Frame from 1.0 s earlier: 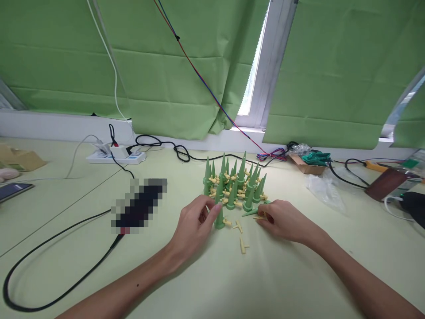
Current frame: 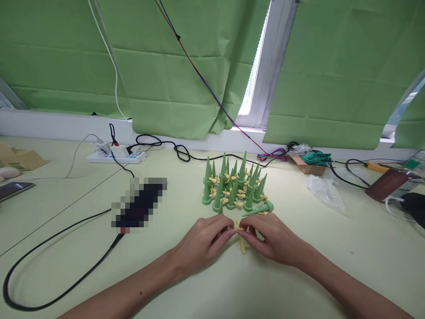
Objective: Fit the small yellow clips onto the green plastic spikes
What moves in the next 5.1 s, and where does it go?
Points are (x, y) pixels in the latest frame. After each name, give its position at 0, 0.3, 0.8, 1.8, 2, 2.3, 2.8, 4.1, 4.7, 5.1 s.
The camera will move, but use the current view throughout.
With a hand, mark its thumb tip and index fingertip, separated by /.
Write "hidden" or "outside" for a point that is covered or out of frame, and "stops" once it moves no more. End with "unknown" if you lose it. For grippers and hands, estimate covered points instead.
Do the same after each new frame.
left hand: (232, 229)/(235, 233) (230, 229)/(237, 233) (229, 224)/(233, 229) (227, 218)/(225, 214) (226, 216)/(225, 222) (228, 215)/(227, 221) (231, 218)/(229, 223) (232, 220)/(229, 225) (232, 221)/(230, 228) (233, 218)/(230, 225)
right hand: (241, 233)/(241, 232) (241, 233)/(238, 232) (242, 232)/(236, 230) (244, 223)/(239, 225) (244, 225)/(240, 226) (243, 226)/(240, 228) (241, 224)/(235, 224) (239, 225)/(237, 227) (238, 224)/(240, 232) (239, 225)/(238, 227)

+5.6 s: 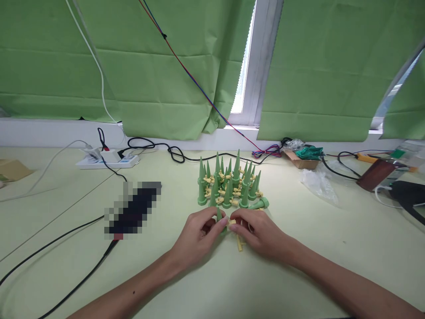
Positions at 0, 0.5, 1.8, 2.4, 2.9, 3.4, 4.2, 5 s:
green plastic spike: (220, 217) (220, 218) (220, 222) (219, 222) (219, 222) (220, 224) (210, 212) (196, 201)
small yellow clip: (231, 222) (232, 223) (231, 224) (230, 222) (231, 222) (231, 222) (219, 212) (205, 204)
left hand: (226, 219)/(225, 227) (227, 219)/(224, 226) (225, 228)/(228, 225) (224, 224)/(228, 225) (223, 224)/(229, 225) (223, 225)/(230, 228) (214, 216)/(219, 215) (202, 207)/(200, 201)
right hand: (231, 225)/(233, 227) (233, 225)/(234, 228) (234, 225)/(240, 234) (234, 223)/(232, 225) (233, 222)/(232, 225) (235, 222)/(233, 225) (234, 217)/(236, 226) (257, 193)/(257, 198)

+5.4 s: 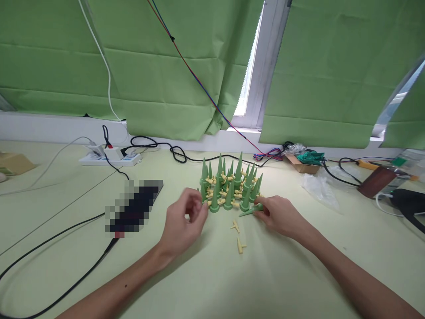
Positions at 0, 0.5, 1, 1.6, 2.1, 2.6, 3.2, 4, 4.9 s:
green plastic spike: (252, 210) (253, 213) (253, 206) (227, 228) (219, 223) (220, 218) (220, 220) (217, 219) (221, 221)
small yellow clip: (240, 245) (240, 245) (240, 245) (240, 245) (240, 245) (240, 245) (239, 246) (237, 241) (236, 226)
left hand: (207, 205)/(202, 205) (223, 234)/(220, 245) (224, 233)/(220, 243) (227, 233)/(223, 237) (222, 228)/(215, 236) (224, 223)/(218, 234) (221, 222)/(224, 222) (222, 222)/(227, 212) (220, 222)/(213, 216)
right hand: (257, 211)/(256, 210) (263, 214)/(258, 213) (256, 210)/(253, 210) (236, 232)/(234, 225) (264, 247)/(269, 244) (243, 223)/(246, 227) (236, 245)/(244, 239) (239, 250)/(242, 245) (238, 229)/(234, 221)

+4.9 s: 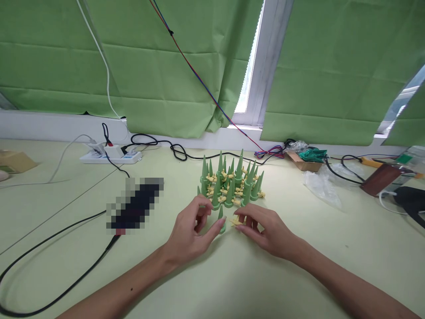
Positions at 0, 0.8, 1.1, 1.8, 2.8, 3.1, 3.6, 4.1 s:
green plastic spike: (221, 219) (221, 213) (221, 213) (220, 219) (224, 221) (225, 221) (228, 225) (232, 218)
left hand: (221, 220)/(213, 214) (225, 228)/(229, 231) (225, 229)/(230, 232) (226, 226)/(221, 225) (226, 221)/(225, 225) (228, 222)/(225, 226) (226, 229)/(233, 224) (225, 225)/(227, 219)
right hand: (239, 228)/(234, 220) (234, 233)/(232, 223) (233, 230)/(234, 231) (240, 216)/(239, 222) (237, 221)/(237, 228) (236, 222)/(236, 228) (236, 221)/(239, 231) (239, 214)/(243, 225)

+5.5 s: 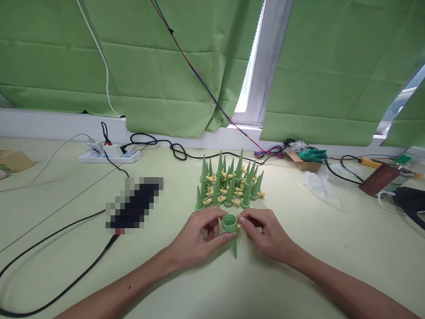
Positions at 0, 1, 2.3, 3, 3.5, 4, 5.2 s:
green plastic spike: (230, 229) (233, 221) (234, 231) (235, 232) (232, 226) (235, 232) (229, 222)
left hand: (234, 233)/(232, 226) (224, 224)/(226, 217) (225, 230)/(239, 224) (234, 222)/(227, 234) (233, 231)/(232, 227) (223, 228)/(237, 223) (234, 226)/(226, 230)

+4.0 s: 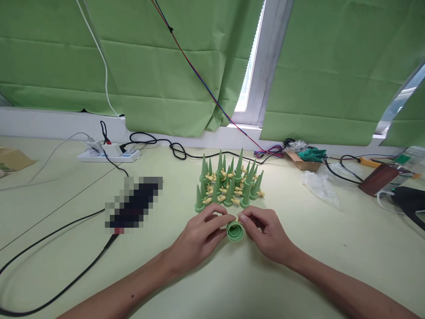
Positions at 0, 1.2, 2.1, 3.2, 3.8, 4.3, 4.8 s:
green plastic spike: (234, 231) (229, 221) (226, 217) (226, 218) (220, 214) (219, 214) (218, 218)
small yellow clip: (238, 219) (236, 222) (234, 224) (229, 230) (228, 222) stops
left hand: (223, 227)/(237, 222) (234, 225)/(226, 229) (229, 216)/(226, 226) (231, 215)/(224, 232) (223, 212)/(221, 220) (221, 213)/(218, 220) (218, 208)/(215, 209)
right hand: (240, 215)/(244, 231) (238, 218)/(240, 230) (232, 229)/(233, 226) (230, 232)/(234, 240) (242, 225)/(235, 220) (248, 219)/(242, 216) (249, 219)/(248, 221)

